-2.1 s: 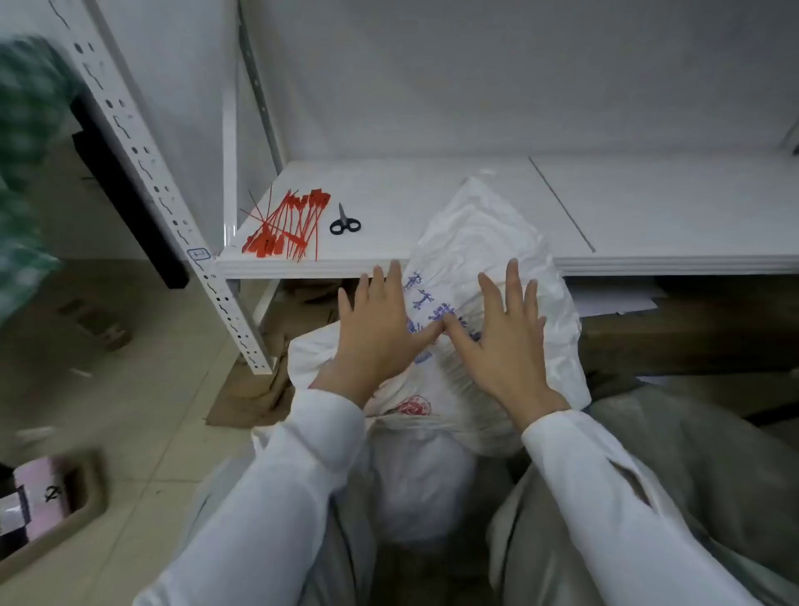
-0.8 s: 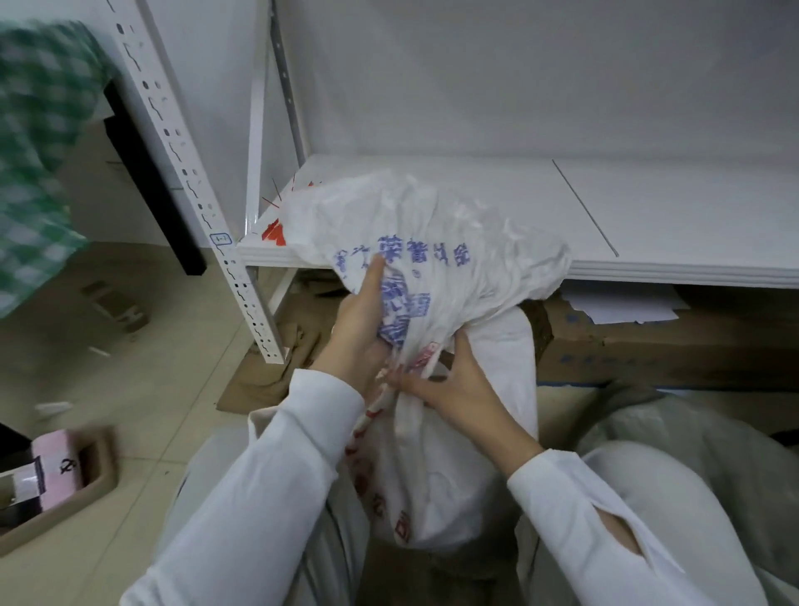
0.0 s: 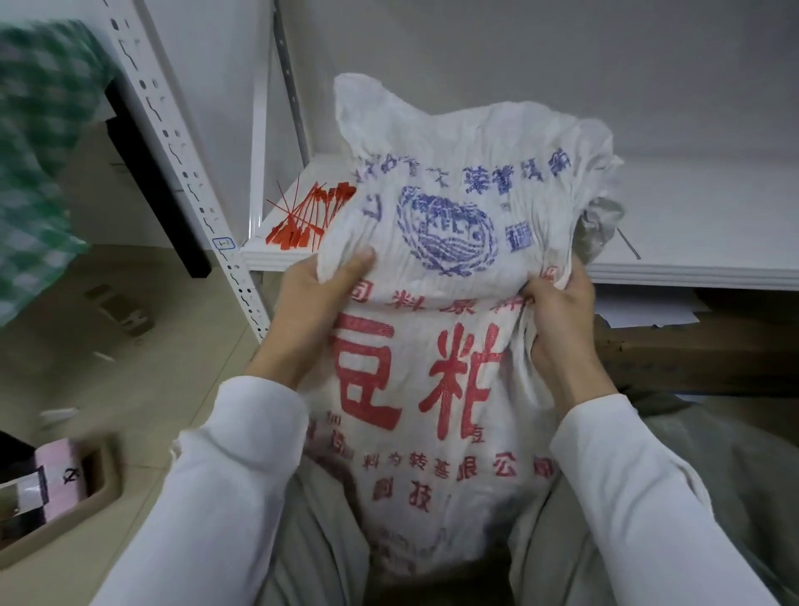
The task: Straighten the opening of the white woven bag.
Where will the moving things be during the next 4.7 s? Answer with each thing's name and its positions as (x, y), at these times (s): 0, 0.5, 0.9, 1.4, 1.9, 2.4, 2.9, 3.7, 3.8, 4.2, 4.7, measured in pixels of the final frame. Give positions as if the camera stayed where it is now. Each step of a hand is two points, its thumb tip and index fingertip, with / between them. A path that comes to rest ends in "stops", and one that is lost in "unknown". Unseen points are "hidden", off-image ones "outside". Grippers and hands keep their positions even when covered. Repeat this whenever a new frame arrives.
white woven bag with red and blue print: (437, 331) (428, 362) (426, 361) (426, 347) (434, 362) (422, 368) (423, 356) (431, 376) (432, 385) (432, 363) (426, 393)
left hand: (374, 251)/(374, 266) (381, 270)/(397, 275) (386, 295)/(373, 280) (323, 263)/(309, 264) (341, 248)/(335, 254) (358, 250)/(373, 264) (311, 250)/(322, 264) (391, 299)/(403, 303) (359, 287)/(370, 296) (255, 248)/(267, 257) (406, 321)/(400, 308)

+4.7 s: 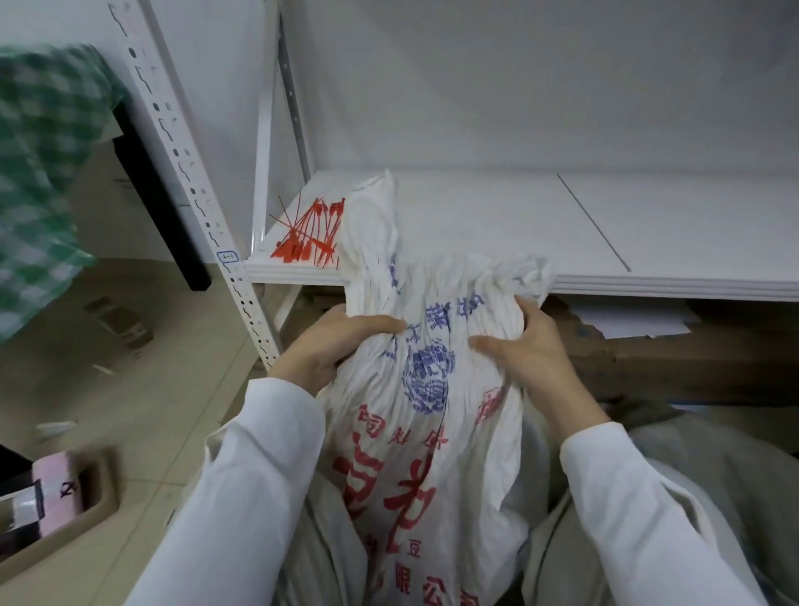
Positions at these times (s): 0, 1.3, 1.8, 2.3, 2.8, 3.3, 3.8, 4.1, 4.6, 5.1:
white woven bag with red and blue print: (427, 400) (452, 368) (446, 372) (433, 380) (449, 376) (454, 359) (448, 348) (438, 341) (438, 349) (438, 348)
left hand: (407, 330)/(401, 318) (398, 256)/(394, 233) (384, 283)/(359, 256) (377, 275)/(373, 260) (441, 286)/(438, 289) (477, 352)/(473, 302) (460, 315)/(422, 265) (449, 300)/(410, 259) (437, 279)/(438, 254) (362, 239)/(372, 257)
right hand: (467, 336)/(489, 302) (562, 305)/(559, 295) (590, 280)/(582, 272) (516, 280)/(516, 277) (494, 329)/(496, 277) (466, 314)/(467, 271) (497, 292)/(511, 286) (460, 323)/(464, 290) (424, 364)/(436, 315) (466, 346)/(469, 304)

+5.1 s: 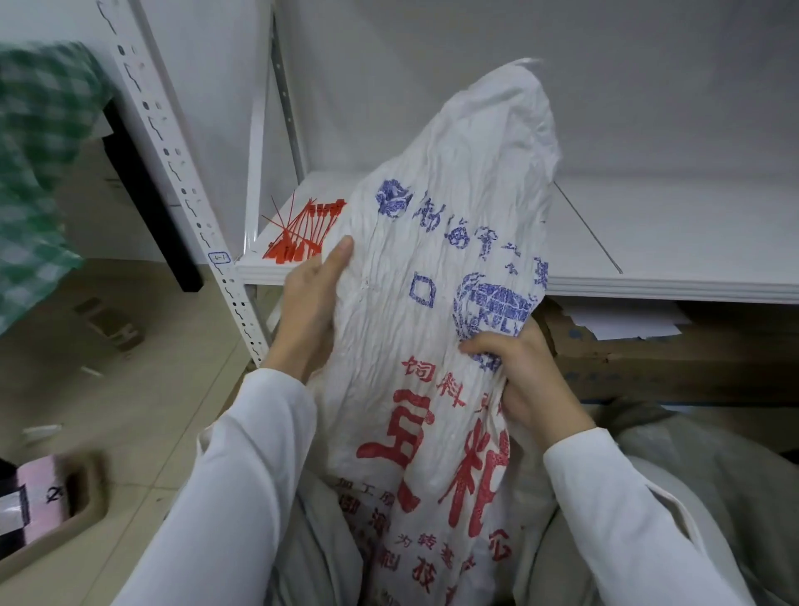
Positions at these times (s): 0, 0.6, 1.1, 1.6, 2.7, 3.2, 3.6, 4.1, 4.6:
white woven bag with red and blue print: (431, 350) (427, 348) (454, 343) (448, 363) (435, 360) (433, 353) (445, 348) (424, 362) (435, 353)
left hand: (354, 240)/(364, 259) (348, 259)/(358, 270) (409, 266)/(402, 262) (483, 382)/(479, 322) (447, 334)/(441, 328) (445, 325)/(447, 331) (450, 313)/(446, 288) (434, 310)/(422, 304) (445, 302)/(436, 298)
right hand: (458, 348)/(461, 306) (464, 361)/(456, 315) (481, 315)/(489, 290) (455, 325)/(446, 301) (406, 443)/(438, 354) (433, 365)/(417, 341) (457, 357)/(445, 325) (381, 417)/(416, 356) (442, 366)/(432, 348)

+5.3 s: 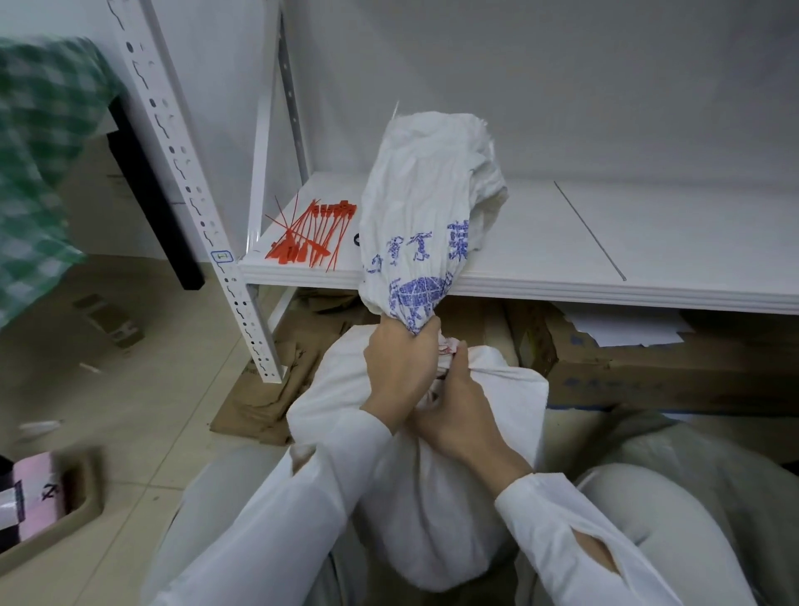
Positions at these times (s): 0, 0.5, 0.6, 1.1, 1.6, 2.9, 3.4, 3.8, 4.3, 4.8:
white woven bag with red and blue print: (431, 362) (440, 354) (444, 354) (432, 364) (445, 365) (420, 368) (439, 355) (447, 351) (430, 375) (427, 374)
left hand: (430, 312)/(418, 314) (446, 314)/(431, 306) (449, 319)/(440, 303) (410, 319)/(411, 342) (440, 325)/(429, 316) (402, 312)/(394, 329) (451, 315)/(444, 315) (457, 319)/(447, 314) (435, 331)/(421, 358) (441, 339)/(402, 329)
right hand: (387, 398)/(447, 337) (433, 354)/(431, 341) (434, 361)/(429, 349) (445, 370)/(467, 346) (427, 376)/(457, 352) (391, 386)/(440, 365) (429, 356)/(435, 354) (447, 362)/(439, 367) (411, 410)/(422, 382) (426, 353)/(438, 312)

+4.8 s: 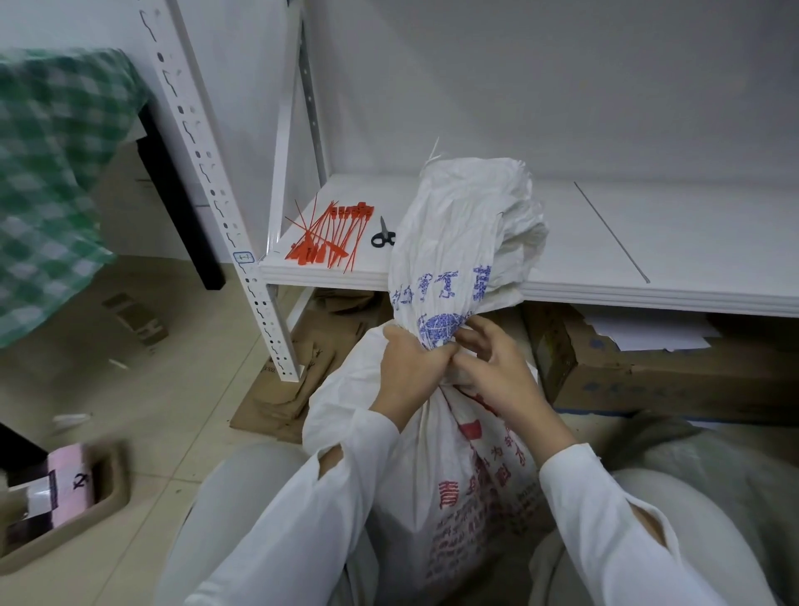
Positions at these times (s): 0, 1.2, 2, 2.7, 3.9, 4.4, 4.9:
white woven bag with red and blue print: (443, 375) (462, 357) (441, 354) (430, 370) (432, 359) stops
left hand: (458, 340)/(418, 330) (455, 351)/(425, 314) (453, 334)/(439, 347) (408, 310)/(402, 318) (407, 309)/(410, 310) (424, 320)/(425, 324) (436, 327)/(441, 327)
right hand: (442, 354)/(455, 313) (441, 319)/(492, 289) (444, 333)/(437, 313) (423, 420)/(469, 359) (439, 359)/(447, 343) (421, 371)/(463, 353) (451, 349)/(461, 347)

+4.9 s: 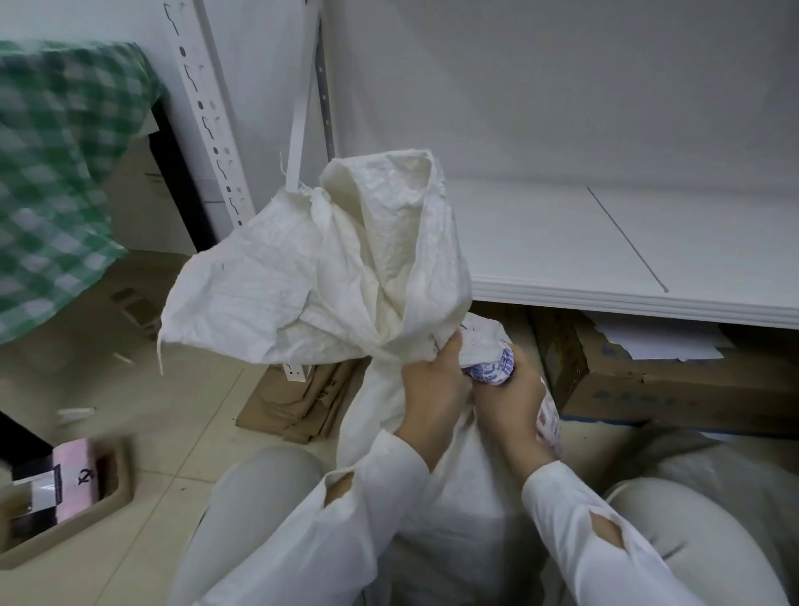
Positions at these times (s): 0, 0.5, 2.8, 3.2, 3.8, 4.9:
white woven bag with red and blue print: (456, 369) (451, 364) (474, 386) (486, 393) (495, 382) (485, 395)
left hand: (458, 332)/(463, 333) (447, 319)/(457, 331) (498, 393)/(481, 374) (507, 371)/(480, 379) (491, 353)/(479, 362) (469, 357)/(457, 364)
right hand: (470, 355)/(480, 353) (457, 367)/(449, 355) unknown

